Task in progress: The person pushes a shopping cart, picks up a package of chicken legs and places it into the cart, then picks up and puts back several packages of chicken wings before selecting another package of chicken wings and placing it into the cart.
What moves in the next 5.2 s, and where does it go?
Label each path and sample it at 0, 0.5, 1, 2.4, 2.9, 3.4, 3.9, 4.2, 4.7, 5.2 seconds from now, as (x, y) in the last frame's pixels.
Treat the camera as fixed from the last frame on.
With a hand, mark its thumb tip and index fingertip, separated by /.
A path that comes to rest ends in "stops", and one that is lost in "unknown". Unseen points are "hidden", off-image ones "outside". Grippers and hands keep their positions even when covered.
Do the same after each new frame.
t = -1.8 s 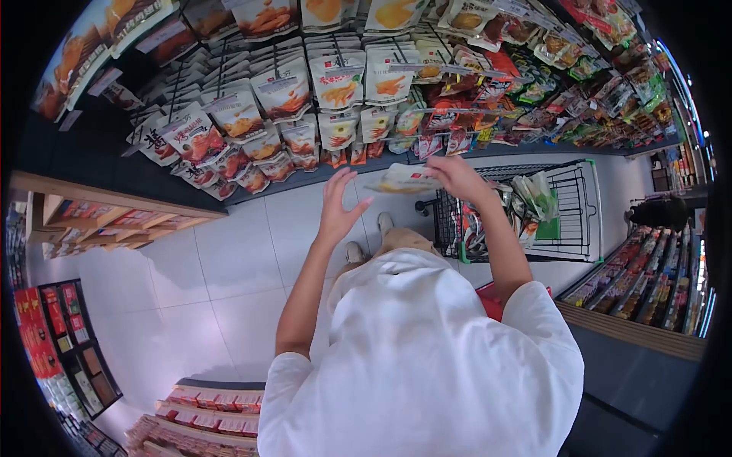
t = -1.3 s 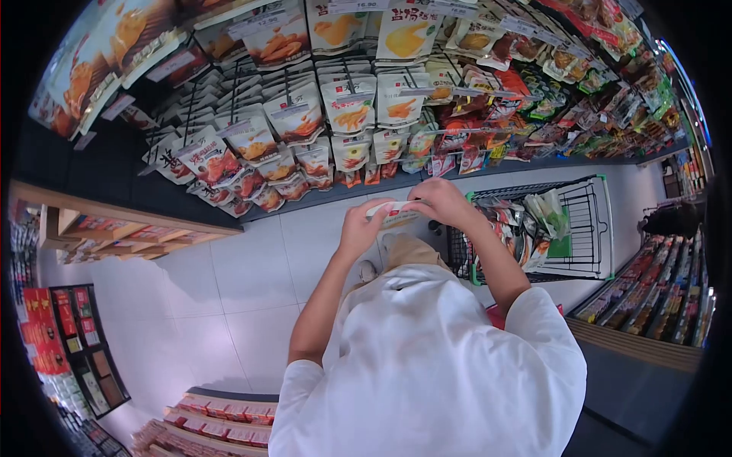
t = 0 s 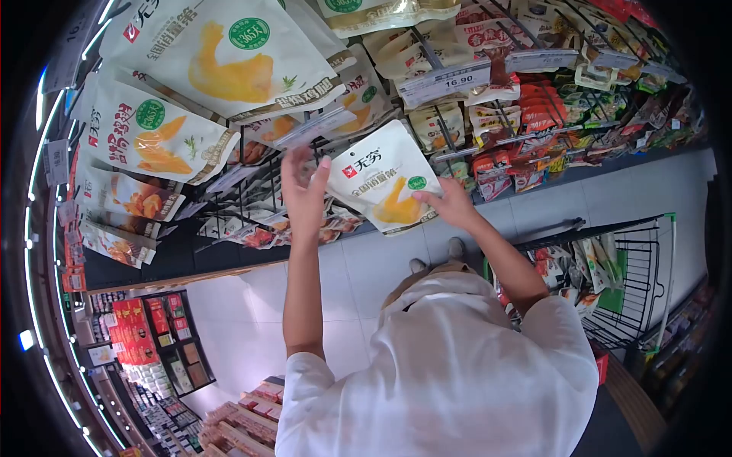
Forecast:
white chicken leg pouch: (383, 179) (377, 167) (367, 154) (359, 116) (367, 109) (354, 100) stops
white chicken wing pouch: hidden hidden hidden hidden hidden (597, 266) (597, 266) (597, 266) (592, 273) (590, 282)
left hand: (318, 157)/(307, 145) (263, 149)/(283, 147) (261, 148)/(282, 148) (304, 184)/(313, 174) (337, 233)/(342, 227) (387, 247)/(390, 246) (374, 290)/(374, 287) (388, 300)/(386, 297) (405, 304)/(403, 300) (393, 286)/(397, 283)
right hand: (416, 195)/(417, 186) (412, 187)/(415, 177) (395, 177)/(398, 166) (373, 120)/(381, 114) (394, 141)/(402, 136) (506, 288)/(506, 283) (574, 302)/(571, 299) (599, 287)/(593, 287) (576, 284)/(577, 284) (580, 297)/(579, 294)

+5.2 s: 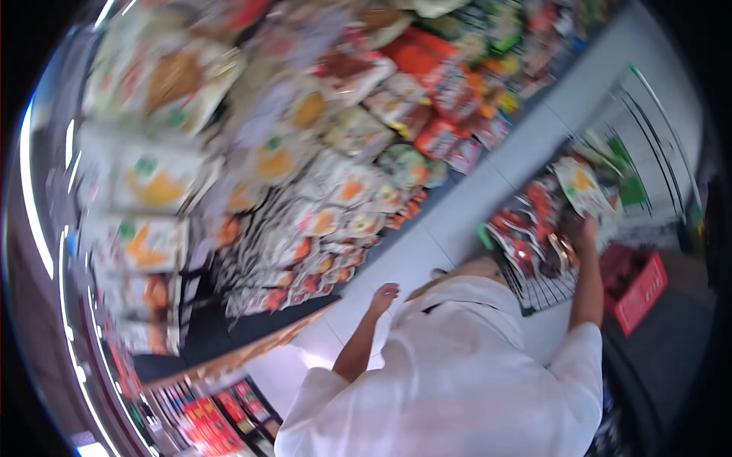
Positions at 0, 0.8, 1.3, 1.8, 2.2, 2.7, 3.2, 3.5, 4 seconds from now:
white chicken wing pouch: (582, 187) (390, 248) (349, 287) (336, 284) (298, 278) (279, 260) (277, 247) (271, 251) (251, 248)
left hand: (394, 291)/(397, 287) (352, 269)/(346, 259) (358, 298)/(356, 283) (352, 308)/(348, 294) (310, 305)/(310, 294) (281, 289)/(276, 276) (201, 273)/(197, 263) (190, 274)/(190, 261) (182, 275)/(187, 263)
right hand: (582, 210)/(579, 208) (433, 258)/(445, 255) (331, 278)/(335, 271) (317, 263)/(320, 252) (297, 279)/(301, 254) (292, 294)/(293, 270) (297, 281)/(295, 259) (293, 284)/(292, 262) (271, 281)/(269, 261)

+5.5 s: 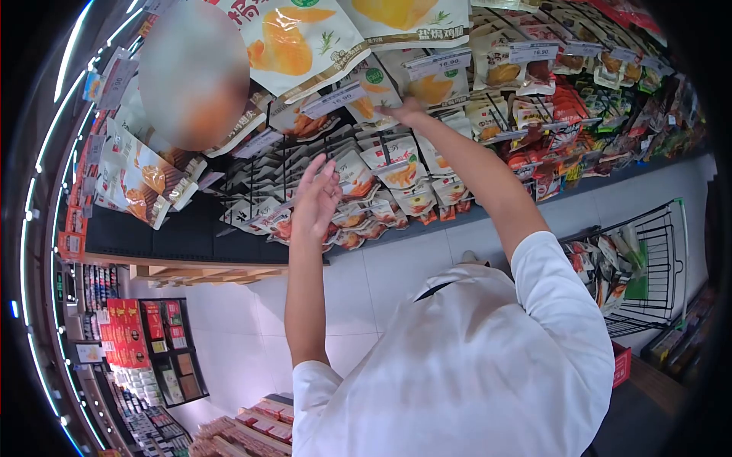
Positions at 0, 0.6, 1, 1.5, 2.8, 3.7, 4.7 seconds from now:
white chicken wing pouch: (368, 91) (358, 88) (351, 87) stops
white chicken wing pouch: hidden hidden hidden hidden (612, 251) (628, 260) (507, 237)
left hand: (327, 172)/(323, 157) (391, 242)/(392, 242) (417, 303)/(418, 303) (433, 273)/(430, 272) (454, 292)/(449, 290) (460, 284)/(456, 282) (482, 259)/(477, 228)
right hand: (375, 109)/(389, 110) (544, 220)/(539, 218) (584, 320)/(583, 318) (598, 273)/(595, 273) (607, 257)/(604, 259) (623, 268)/(622, 267) (542, 218)/(527, 218)

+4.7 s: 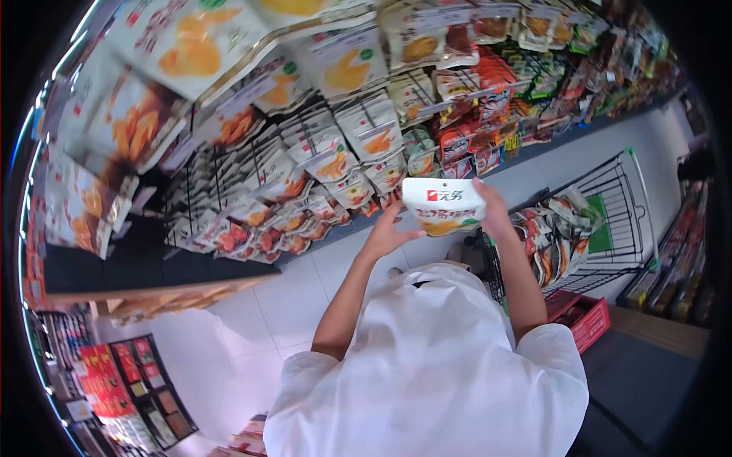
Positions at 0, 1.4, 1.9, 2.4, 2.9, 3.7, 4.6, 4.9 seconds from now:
white chicken wing pouch: (444, 206) (294, 167) (284, 150) (302, 141) (296, 137) (291, 138) (288, 129) (288, 103)
hinged price tag holder: (246, 97) (246, 97) (246, 97) (246, 97) (246, 97) (245, 92) (345, 47) (345, 47)
left hand: (422, 232)/(411, 202) (289, 201)/(289, 187) (259, 174)/(262, 163) (258, 139)/(267, 134) (254, 130)/(258, 124) (242, 118)/(241, 113) (236, 109)/(235, 105) (260, 128)/(259, 127)
right hand: (478, 180)/(463, 184) (325, 208)/(329, 194) (316, 189)/(321, 176) (334, 173)/(338, 165) (331, 162)/(331, 153) (321, 163)/(321, 153) (324, 132)/(328, 129) (314, 108)/(320, 101)

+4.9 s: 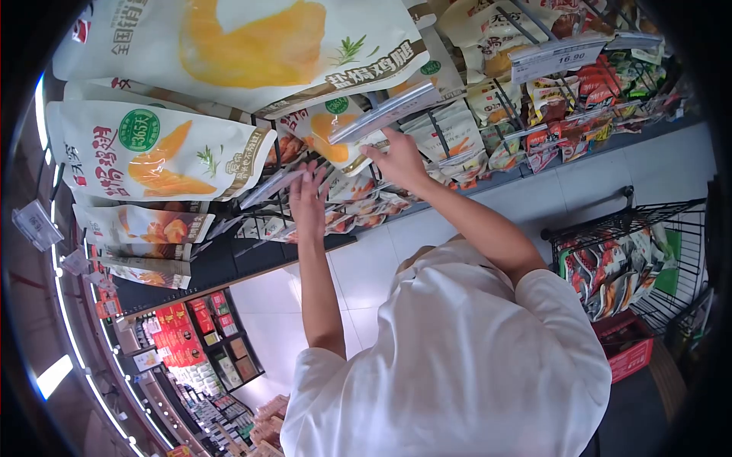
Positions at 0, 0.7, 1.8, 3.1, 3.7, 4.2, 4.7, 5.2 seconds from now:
white chicken wing pouch: (335, 131) (323, 111) stops
wire shopping cart with green trim: (635, 268) (635, 268) (636, 299) (608, 309) (590, 293) (599, 294) (614, 297) (624, 283)
left hand: (305, 175)/(305, 164) (367, 222)/(371, 216) (413, 265)/(418, 261) (413, 298)/(413, 294) (420, 293)/(423, 292) (418, 302)/(420, 298) (417, 292)/(420, 285) (425, 278)/(425, 274)
right hand: (366, 149)/(373, 132) (385, 177)/(382, 162) (537, 310)/(552, 307) (511, 327)/(508, 324) (507, 318)/(504, 317) (510, 312)/(512, 306) (515, 321)/(517, 313) (641, 266)/(646, 263)

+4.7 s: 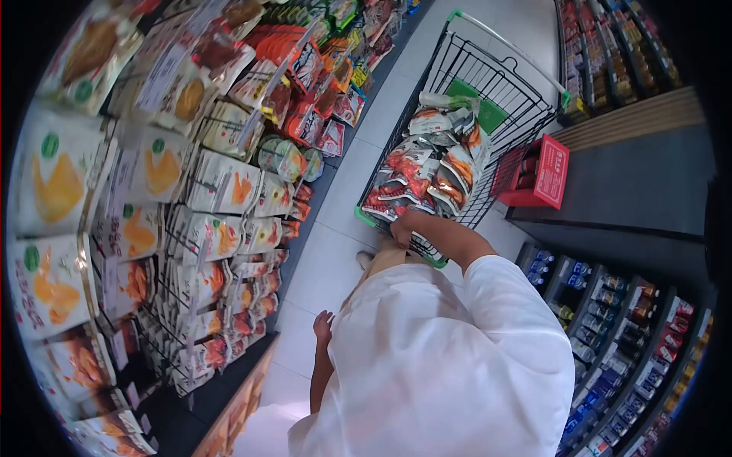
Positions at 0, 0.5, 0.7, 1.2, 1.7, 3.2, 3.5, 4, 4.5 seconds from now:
white chicken wing pouch: (448, 103) (448, 103) (441, 104) (446, 108) (467, 101) (227, 256) (188, 248) (174, 250) (168, 263)
wire shopping cart with green trim: (452, 143) (447, 125) stops
hinged price tag holder: (161, 190) (161, 190) (161, 190) (161, 190) (161, 190) (161, 190) (161, 190) (161, 190) (166, 259)
left hand: (326, 314)/(325, 308) (300, 292)/(300, 290) (309, 306)/(307, 305) (312, 311)/(313, 312) (312, 299)/(311, 298) (214, 301)/(217, 288) (157, 297)/(157, 286) (128, 289)/(126, 283) (130, 280)/(122, 276)
right hand: (407, 249)/(405, 244) (454, 106)/(459, 100) (460, 102)/(470, 90) (456, 101)/(460, 110) (471, 87)/(474, 86) (191, 251)/(186, 231) (159, 237)/(157, 233) (141, 238)/(142, 235) (131, 254)/(132, 247)

